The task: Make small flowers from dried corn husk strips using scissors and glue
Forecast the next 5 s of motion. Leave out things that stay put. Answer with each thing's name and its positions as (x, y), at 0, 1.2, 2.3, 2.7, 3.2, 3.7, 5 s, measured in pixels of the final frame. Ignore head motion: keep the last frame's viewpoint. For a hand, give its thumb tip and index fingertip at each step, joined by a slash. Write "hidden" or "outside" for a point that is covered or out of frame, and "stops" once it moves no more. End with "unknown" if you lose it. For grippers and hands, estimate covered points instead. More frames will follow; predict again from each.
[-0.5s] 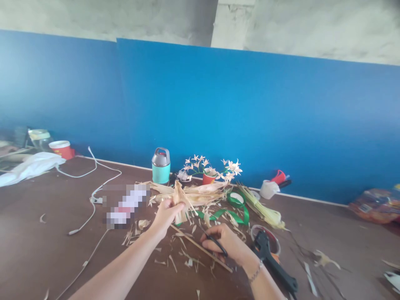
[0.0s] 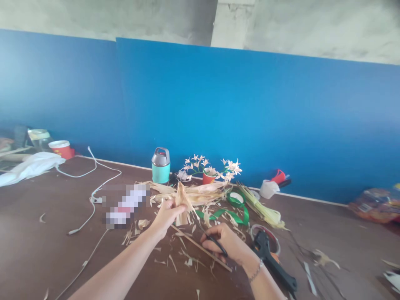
black-handled scissors: (209, 238) (215, 223) (217, 221) (208, 231) (221, 217) (213, 236) (205, 234)
dried corn husk piece: (182, 204) (189, 215) (193, 215) (175, 202) (179, 201) (169, 195) (181, 209)
left hand: (187, 207)/(188, 207) (196, 216)/(196, 210) (199, 216)/(200, 218) (182, 199)/(176, 209) (184, 205)/(180, 198) (178, 195)/(176, 206) (186, 202)/(181, 215)
right hand: (204, 243)/(203, 247) (203, 221)/(208, 215) (205, 219)/(210, 212) (196, 232)/(197, 230) (211, 215)/(212, 212) (202, 243)/(205, 246) (196, 241)/(197, 239)

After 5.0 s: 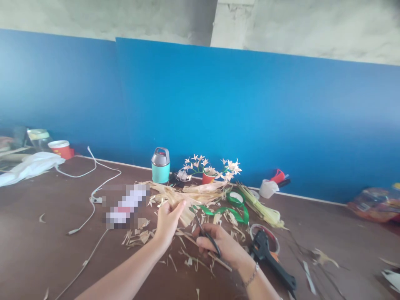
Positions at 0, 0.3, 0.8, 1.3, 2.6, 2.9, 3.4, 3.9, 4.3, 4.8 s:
right hand: (196, 241)/(197, 238) (195, 241)/(196, 239) (195, 237)/(196, 239) (195, 237)/(197, 239) (198, 241)/(198, 243) (201, 244)/(201, 245) (204, 247)/(203, 249) (202, 245)/(201, 246) (204, 247)/(202, 249) (203, 250)/(202, 248)

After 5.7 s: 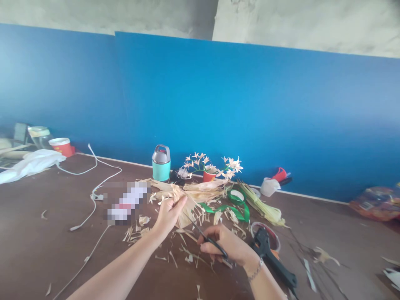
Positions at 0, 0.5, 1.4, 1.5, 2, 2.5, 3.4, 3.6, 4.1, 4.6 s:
dried corn husk piece: (184, 208) (184, 208) (184, 207) (184, 207) (184, 207) (184, 207) (184, 209) (184, 209) (176, 202) (180, 205)
left hand: (186, 198)/(173, 212) (185, 197)/(175, 214) (182, 196)/(174, 213) (182, 197)/(174, 214) (181, 198)/(179, 213) (181, 199)/(180, 214) (182, 200)/(182, 215) (182, 199)/(180, 215) (175, 191)/(167, 207) (182, 195)/(170, 207)
right hand: (201, 248)/(200, 247) (201, 246)/(201, 245) (200, 243)/(200, 243) (199, 244)/(199, 242) (197, 242)/(197, 243) (196, 241)/(196, 241) (198, 240)/(195, 240) (196, 241)/(195, 240) (206, 249)/(204, 247) (205, 245)/(203, 246)

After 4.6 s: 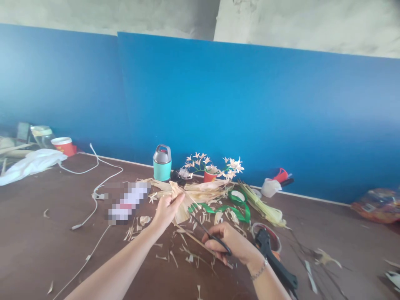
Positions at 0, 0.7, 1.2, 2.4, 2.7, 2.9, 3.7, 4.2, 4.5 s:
left hand: (183, 195)/(171, 207) (186, 196)/(174, 207) (188, 198)/(174, 209) (189, 198)/(175, 209) (189, 199)/(175, 210) (187, 198)/(174, 209) (178, 193)/(171, 211) (180, 196)/(175, 215) (181, 197)/(174, 214)
right hand: (206, 245)/(204, 247) (207, 246)/(206, 248) (207, 246)/(205, 247) (206, 246)/(204, 247) (206, 247)/(205, 248) (205, 246)/(205, 247) (201, 243)/(201, 245) (196, 241)/(197, 243) (197, 243)/(198, 243)

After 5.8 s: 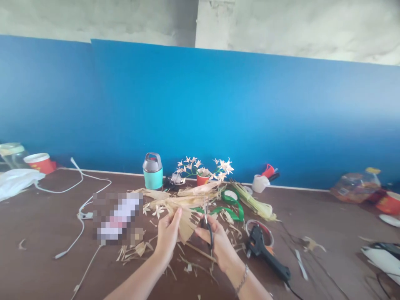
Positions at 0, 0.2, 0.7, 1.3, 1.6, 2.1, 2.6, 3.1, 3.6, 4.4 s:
black-handled scissors: (208, 227) (206, 225) (205, 227) (202, 242) (198, 246) (196, 246) (196, 246) (196, 245) (196, 245) (207, 224)
dried corn husk piece: (183, 223) (186, 223) (187, 225) (170, 214) (174, 217) (180, 221) (181, 222) (182, 222) (181, 221) (184, 221)
left hand: (183, 210)/(187, 217) (185, 212)/(189, 217) (185, 214)/(187, 224) (167, 205)/(171, 211) (171, 207)/(175, 208) (178, 213)/(180, 222) (178, 212)/(181, 219) (180, 212)/(183, 215) (179, 211)/(182, 214) (181, 210)/(186, 211)
right hand: (196, 229)/(197, 221) (194, 228)/(197, 223) (196, 232)/(198, 224) (198, 251)/(197, 248) (196, 256)/(192, 251) (189, 251)/(187, 251) (190, 250)/(186, 252) (190, 251)/(187, 252) (191, 251)/(186, 248) (195, 230)/(197, 220)

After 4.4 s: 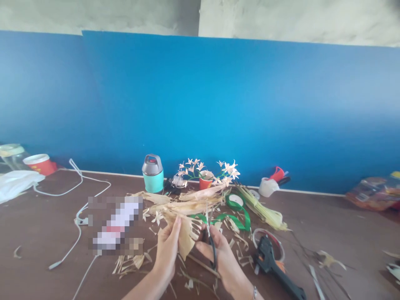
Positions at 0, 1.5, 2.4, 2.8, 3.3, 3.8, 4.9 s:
black-handled scissors: (209, 237) (210, 237) (204, 252) stops
left hand: (182, 220)/(187, 219) (180, 219)/(180, 219) (181, 219)/(182, 219) (184, 220)/(187, 223) (177, 217)/(178, 215) (179, 219)/(182, 226) (182, 221)/(181, 236)
right hand: (197, 245)/(199, 231) (199, 242)/(202, 233) (196, 260)/(193, 261) (198, 258)/(192, 260) (201, 256)/(194, 263) stops

